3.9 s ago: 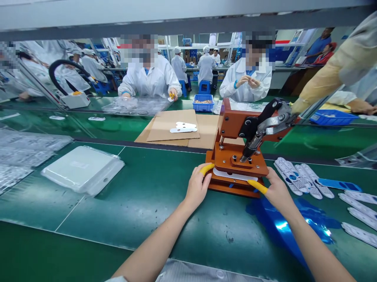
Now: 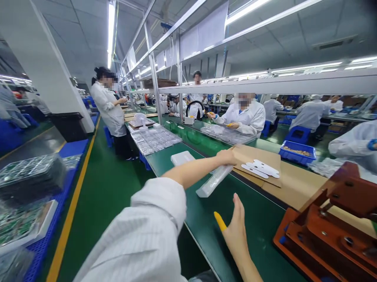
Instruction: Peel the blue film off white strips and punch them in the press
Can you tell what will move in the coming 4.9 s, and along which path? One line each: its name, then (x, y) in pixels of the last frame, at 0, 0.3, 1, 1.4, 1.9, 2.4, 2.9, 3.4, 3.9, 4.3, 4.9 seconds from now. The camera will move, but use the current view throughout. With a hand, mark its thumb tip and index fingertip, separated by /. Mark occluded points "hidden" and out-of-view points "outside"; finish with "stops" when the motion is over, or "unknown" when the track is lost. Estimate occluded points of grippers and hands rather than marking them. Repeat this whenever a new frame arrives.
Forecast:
plastic-wrapped pack of white strips: (216, 179) (218, 185) (222, 196) (224, 198) (222, 196) (220, 198) (221, 200) (218, 191) (219, 193) (220, 193) (220, 190)
right hand: (221, 216)/(232, 197) (245, 246)/(235, 233) (214, 234)/(214, 236) (217, 234)/(215, 233) (229, 218)/(228, 205) (230, 221)/(226, 208) (231, 218)/(224, 210) (236, 211)/(229, 215) (236, 215)/(229, 210) (232, 211)/(230, 216) (233, 210)/(233, 212)

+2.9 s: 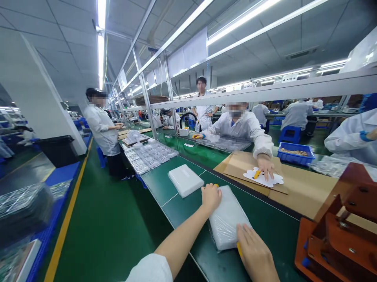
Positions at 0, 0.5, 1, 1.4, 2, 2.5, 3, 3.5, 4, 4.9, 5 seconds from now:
plastic-wrapped pack of white strips: (229, 218) (224, 208) (226, 210) (226, 210) (226, 206) (227, 211) (226, 208) (223, 206) (228, 212) (223, 213) (226, 212)
left hand: (219, 188)/(218, 189) (238, 240)/(239, 234) (240, 234)/(238, 236) (238, 231)/(237, 237) (238, 228)/(238, 229) (229, 222)/(226, 223) (233, 224)/(235, 218) (232, 214)/(233, 220) (226, 210)/(225, 215) (226, 204)/(225, 209) (221, 203)/(223, 210)
right hand: (244, 240)/(235, 231) (248, 230)/(241, 235) (249, 235)/(240, 229) (244, 231)/(243, 237) (244, 229)/(245, 232) (249, 220)/(247, 225) (250, 225)/(247, 231) (237, 212)/(234, 215) (247, 210)/(245, 210) (237, 204)/(234, 206) (248, 205)/(240, 204)

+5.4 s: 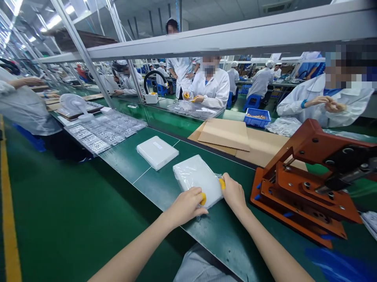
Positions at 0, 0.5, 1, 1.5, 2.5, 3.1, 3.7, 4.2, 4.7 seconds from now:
plastic-wrapped pack of white strips: (199, 180) (195, 182) (195, 183) (194, 185) (190, 159) (193, 152) stops
stack of white cover strips: hidden hidden hidden hidden (216, 185) (216, 190) (217, 189) (214, 171) (226, 162)
left hand: (211, 211)/(203, 207) (195, 215)/(192, 215) (194, 183)/(199, 178) (191, 185)/(199, 177) (199, 166)/(206, 164) (208, 175)/(212, 171) (211, 171)/(212, 169) (214, 156)/(214, 155) (221, 173)/(224, 161)
right hand: (226, 184)/(222, 181) (225, 175)/(223, 173) (214, 201)/(207, 174) (211, 207)/(204, 176) (223, 209)/(217, 177) (225, 211)/(216, 182) (224, 209)/(217, 180) (211, 183)/(218, 161) (248, 201)/(244, 181)

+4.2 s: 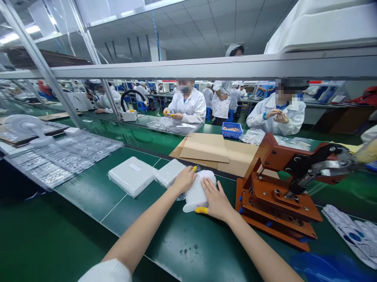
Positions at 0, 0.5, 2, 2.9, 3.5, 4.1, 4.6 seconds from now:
stack of white cover strips: (199, 190) (208, 179) (210, 181) stops
white strip with dark window: hidden hidden (288, 254) (251, 238) (279, 259) (288, 214) (281, 209)
blue protective film: hidden hidden hidden (272, 250) (358, 271) hidden hidden
left hand: (197, 174)/(198, 172) (205, 191)/(207, 178) (293, 263)/(286, 274) (240, 211)/(253, 220) (282, 266)/(268, 239) (200, 224)/(204, 216) (213, 216)/(211, 214)
right hand: (196, 204)/(201, 178) (233, 220)/(227, 199) (311, 236)/(287, 238) (302, 276)/(295, 278) outside/(357, 275) (316, 229)/(309, 220) (295, 213)/(293, 203)

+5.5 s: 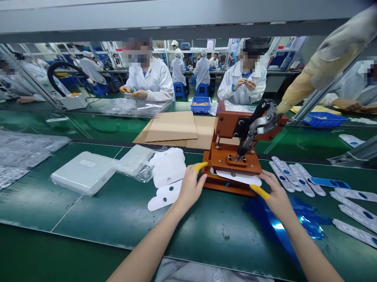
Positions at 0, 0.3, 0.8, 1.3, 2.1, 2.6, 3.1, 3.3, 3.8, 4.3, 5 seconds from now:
tape-wrapped press lever: (321, 67) (321, 67) (321, 67) (312, 116) (324, 56) stops
white strip with dark window: (236, 173) hidden hidden hidden (209, 189) (178, 128) (178, 133) stops
white cover strip with hole: (237, 177) (231, 175) (230, 173) (239, 176) (217, 188) (178, 127) (178, 133) stops
white strip with dark window: hidden hidden hidden hidden hidden (283, 182) (277, 190) (241, 203) (226, 209) (214, 207) (226, 195)
blue protective film: hidden hidden hidden hidden hidden hidden (276, 195) (245, 205) (231, 201) (221, 214) hidden
left hand: (205, 174)/(206, 164) (209, 176)/(210, 165) (209, 177)/(213, 171) (186, 169)/(189, 165) (201, 189)/(202, 184) (175, 130)/(176, 129) (228, 198)/(234, 175) (250, 210)/(246, 229) (234, 203)/(230, 221) (210, 183)/(221, 193) (221, 198)/(214, 179)
right hand: (253, 185)/(253, 176) (245, 181)/(246, 172) (253, 186)/(247, 181) (276, 112)/(277, 118) (363, 67)/(349, 46) (282, 187)/(280, 188) (301, 192)/(293, 184) (247, 196)/(241, 195) (241, 194)/(242, 200) (237, 216)/(232, 216) (254, 213)/(252, 193)

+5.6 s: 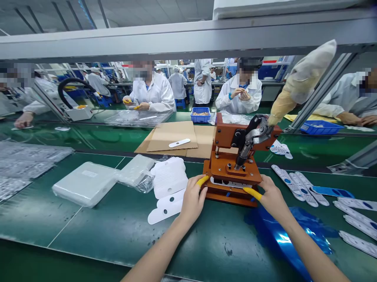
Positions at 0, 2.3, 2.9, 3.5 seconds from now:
white cover strip with hole: (173, 199) (171, 201) (173, 192) (241, 197)
left hand: (206, 187)/(209, 177) (165, 219)/(162, 215) (171, 192)/(171, 195) (205, 182)/(208, 189)
right hand: (246, 186)/(245, 183) (269, 186)/(280, 183) (289, 219)/(284, 197) (260, 209)/(257, 196)

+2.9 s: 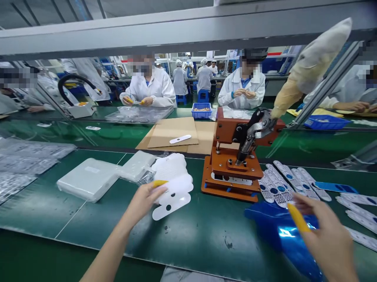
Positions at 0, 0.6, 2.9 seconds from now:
white strip with dark window: (232, 179) (232, 179) (183, 147)
white cover strip with hole: (173, 186) (243, 192) (183, 145)
left hand: (172, 187)/(172, 190) (206, 177)/(209, 184) (178, 153)/(176, 154)
right hand: (290, 213)/(286, 191) (261, 203)/(258, 191) (305, 179)/(299, 171)

